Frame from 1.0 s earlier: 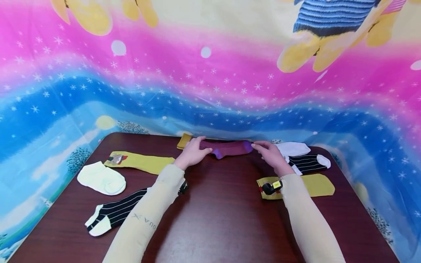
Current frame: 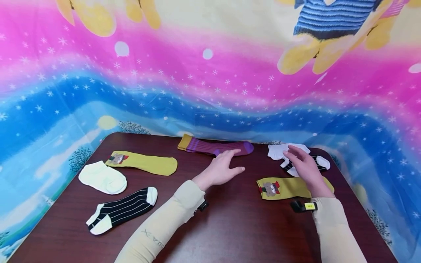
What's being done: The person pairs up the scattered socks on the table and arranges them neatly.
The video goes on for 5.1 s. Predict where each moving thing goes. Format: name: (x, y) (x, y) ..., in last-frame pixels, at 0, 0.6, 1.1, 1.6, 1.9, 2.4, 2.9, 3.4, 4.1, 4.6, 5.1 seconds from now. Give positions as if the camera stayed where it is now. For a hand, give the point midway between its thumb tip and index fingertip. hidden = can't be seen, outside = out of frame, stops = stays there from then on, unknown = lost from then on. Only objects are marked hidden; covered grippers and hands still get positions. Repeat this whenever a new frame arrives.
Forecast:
yellow sock with bear picture: (295, 187) (295, 187) (295, 187) (295, 187) (296, 188) (296, 188) (296, 190) (296, 191) (292, 186) (284, 183) (275, 177)
left hand: (245, 159) (255, 170) (268, 187) (275, 199) (273, 194) (265, 188) (265, 189) (264, 191) (261, 185) (256, 179) (244, 171)
right hand: (290, 149) (307, 155) (322, 164) (329, 171) (329, 174) (326, 177) (324, 180) (324, 183) (324, 178) (317, 177) (309, 174)

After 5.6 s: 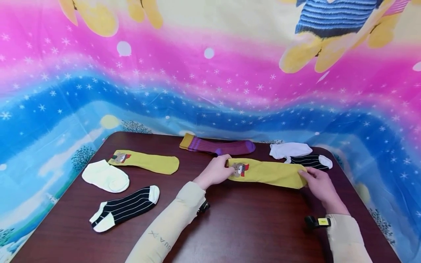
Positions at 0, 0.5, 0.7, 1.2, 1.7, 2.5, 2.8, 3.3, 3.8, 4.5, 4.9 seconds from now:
yellow sock with bear picture: (266, 172) (256, 172) (251, 173) (241, 174) (231, 174) (222, 172) (221, 172) (221, 173) (220, 171) stops
left hand: (236, 165) (224, 166) (220, 165) (210, 167) (200, 167) (191, 168) (191, 168) (192, 166) (191, 163) (188, 157) (184, 154)
right hand: (302, 170) (290, 168) (285, 168) (274, 167) (265, 167) (256, 166) (257, 168) (256, 169) (255, 167) (256, 165) (253, 160)

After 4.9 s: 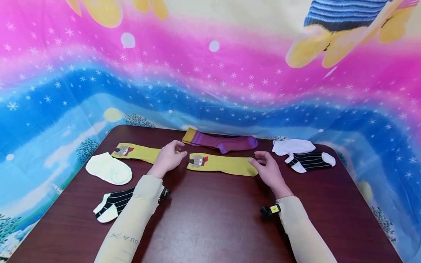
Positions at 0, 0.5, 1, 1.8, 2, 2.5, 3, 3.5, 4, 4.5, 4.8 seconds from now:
left hand: (187, 148) (179, 143) (171, 140) (154, 142) (151, 141) (145, 135) (139, 133) (137, 137) (133, 145) stops
right hand: (255, 156) (244, 153) (235, 151) (213, 152) (207, 151) (199, 141) (191, 135) (184, 143) (180, 152) (178, 156) (178, 156)

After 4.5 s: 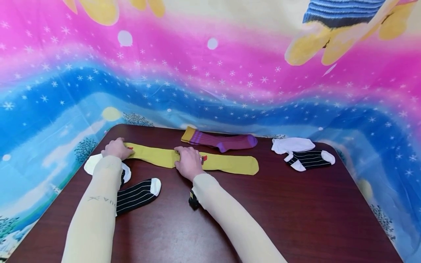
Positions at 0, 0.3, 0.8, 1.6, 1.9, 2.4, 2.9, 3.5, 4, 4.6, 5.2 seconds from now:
yellow sock with bear picture: (147, 154) (147, 155) (151, 156) (154, 157) (160, 152) (167, 146) (178, 144) (189, 146) (199, 146) (208, 145) (219, 149)
left hand: (129, 146) (128, 146) (129, 147) (134, 150) (142, 143) (152, 135) (159, 128) (168, 126) (172, 127) (179, 131) (190, 137)
right hand: (177, 155) (177, 156) (177, 157) (179, 155) (185, 149) (191, 142) (202, 136) (219, 134) (232, 134) (247, 138) (260, 145)

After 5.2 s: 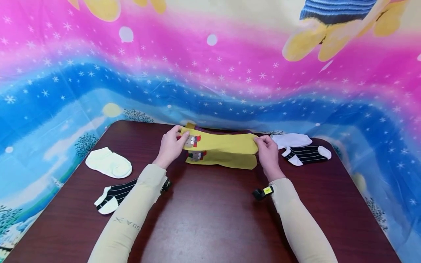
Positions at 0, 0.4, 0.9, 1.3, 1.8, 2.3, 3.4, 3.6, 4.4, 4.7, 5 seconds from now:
yellow sock with bear picture: (219, 142) (221, 146) (223, 153) stops
left hand: (190, 132) (192, 135) (194, 140) (196, 143) (195, 151) (195, 152) (188, 146) (185, 142) (167, 137) (161, 140) (158, 145)
right hand: (258, 140) (261, 143) (259, 149) (258, 152) (253, 159) (253, 157) (258, 154) (258, 153) (248, 146) (240, 144) (231, 144)

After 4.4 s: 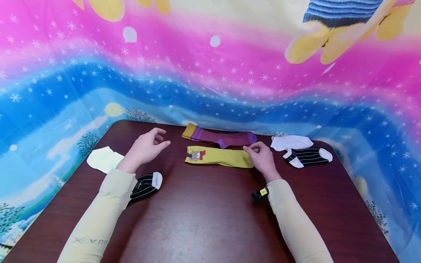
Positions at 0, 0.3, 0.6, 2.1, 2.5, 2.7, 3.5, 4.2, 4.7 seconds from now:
black pinstriped ankle sock: (141, 188) (141, 188) (141, 188) (141, 188) (132, 190) (134, 188) (136, 189) (140, 175) (145, 172)
left hand: (169, 137) (162, 140) (159, 145) (114, 189) (114, 192) (113, 193) (114, 194) (116, 172) (122, 168)
right hand: (249, 148) (241, 145) (232, 145) (176, 163) (162, 170) (159, 175) (158, 182) (164, 176) (171, 169)

